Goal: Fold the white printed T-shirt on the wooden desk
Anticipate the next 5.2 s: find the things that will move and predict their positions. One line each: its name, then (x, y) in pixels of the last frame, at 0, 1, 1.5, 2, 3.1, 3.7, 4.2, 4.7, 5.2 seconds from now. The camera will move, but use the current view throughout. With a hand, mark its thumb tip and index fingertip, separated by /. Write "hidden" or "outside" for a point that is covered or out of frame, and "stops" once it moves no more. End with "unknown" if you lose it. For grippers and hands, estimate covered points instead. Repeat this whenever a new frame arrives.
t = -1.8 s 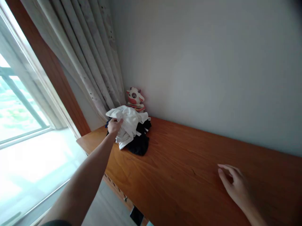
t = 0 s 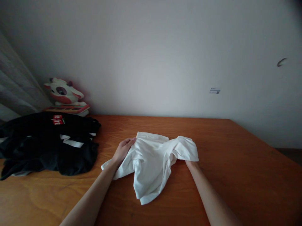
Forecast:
white printed T-shirt: (152, 162) (156, 153) (154, 145) (151, 144) (146, 142) (140, 143) (148, 148) (151, 156) (153, 156)
left hand: (136, 138)/(137, 142) (143, 156)/(146, 157) (134, 141)/(131, 140) (123, 131)/(124, 133) (151, 152)/(149, 154) (156, 159)/(154, 161) (101, 134)/(105, 132) (141, 152)/(139, 144) (133, 146)/(136, 141)

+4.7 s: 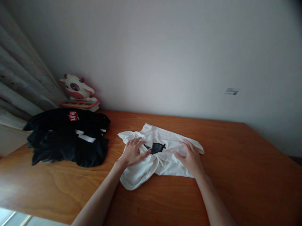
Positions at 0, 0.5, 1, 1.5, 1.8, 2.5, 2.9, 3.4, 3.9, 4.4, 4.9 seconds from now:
white printed T-shirt: (158, 156) (160, 157) (162, 152) (165, 156) (166, 159) (164, 171) (166, 157) (168, 155) (165, 153) (164, 149) (163, 154)
left hand: (148, 151)/(146, 143) (141, 145)/(144, 140) (132, 136)/(130, 136) (143, 156)/(153, 152) (135, 143)/(139, 138) (144, 155)/(146, 147) (126, 130)/(122, 129) (150, 158)/(151, 149) (138, 141)/(137, 147) (158, 154)/(155, 150) (156, 148)/(157, 143)
right hand: (177, 150)/(179, 144) (184, 153)/(184, 154) (195, 162)/(199, 168) (162, 143)/(163, 137) (157, 149)/(159, 145) (165, 146)/(169, 146) (194, 138)/(200, 136) (186, 165)/(187, 165) (182, 163)/(186, 166) (166, 151)/(167, 156) (174, 148)/(172, 154)

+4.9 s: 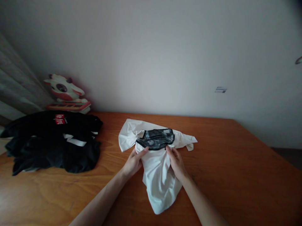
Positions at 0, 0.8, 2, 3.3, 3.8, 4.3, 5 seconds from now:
white printed T-shirt: (157, 154) (158, 153) (154, 163) (154, 173) (154, 170) (154, 173) (154, 175)
left hand: (149, 149)/(151, 144) (125, 158)/(127, 151) (118, 142)/(122, 138) (116, 164)/(115, 162) (129, 151)/(127, 144) (110, 145)/(113, 144) (115, 153)/(115, 158)
right hand: (167, 148)/(166, 154) (187, 158)/(186, 156) (191, 145)/(192, 143) (197, 178)/(204, 182) (176, 153)/(179, 149) (197, 157)/(199, 155) (193, 160)/(189, 163)

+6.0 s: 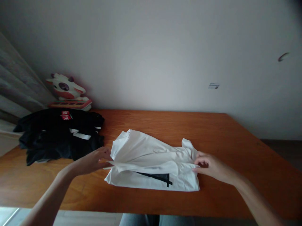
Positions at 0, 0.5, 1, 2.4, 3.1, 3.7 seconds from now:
white printed T-shirt: (152, 162) (154, 157) (154, 151) (150, 153) stops
left hand: (114, 163)/(110, 163) (129, 123)/(128, 125) (136, 145)/(136, 137) (121, 128)/(123, 125) (130, 134)/(128, 131) (102, 193)/(110, 172)
right hand: (191, 169)/(197, 171) (177, 135)/(179, 138) (177, 146)/(180, 139) (188, 135)/(190, 138) (195, 133)/(197, 133) (194, 187)/(191, 173)

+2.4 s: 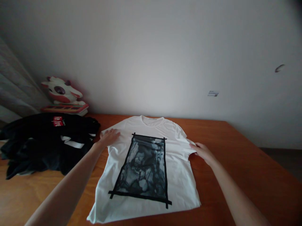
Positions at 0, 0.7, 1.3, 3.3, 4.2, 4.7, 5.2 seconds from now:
white printed T-shirt: (147, 163) (147, 164) (148, 164) (152, 158) (152, 166) (152, 173) (153, 170)
left hand: (118, 135)/(120, 132) (127, 142)/(125, 139) (91, 215)/(102, 187) (120, 183)/(123, 165) (112, 181)/(115, 177) (114, 173)/(119, 165) (115, 189)/(121, 177)
right hand: (189, 144)/(190, 147) (195, 143)/(197, 142) (196, 206)/(192, 188) (207, 180)/(199, 174) (201, 187)/(200, 195) (194, 222)/(187, 197) (192, 189)/(191, 194)

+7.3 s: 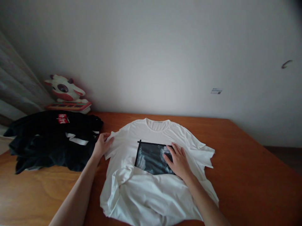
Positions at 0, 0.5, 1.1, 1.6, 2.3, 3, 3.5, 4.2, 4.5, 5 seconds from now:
left hand: (113, 137)/(109, 135) (134, 153)/(138, 143) (127, 149)/(131, 146) (129, 154)/(132, 152) (134, 162)/(136, 158) (126, 148)/(126, 149) (127, 147)/(128, 146) (139, 129)/(137, 126) (139, 131)/(138, 125) (136, 148)/(136, 140)
right hand: (165, 155)/(166, 147) (165, 155)/(166, 147) (151, 152)/(152, 145) (150, 142)/(147, 141) (154, 142)/(153, 141) (129, 179)/(128, 173) (144, 149)/(145, 148) (156, 143)/(154, 140) (154, 145)/(153, 141) (153, 145)/(153, 144)

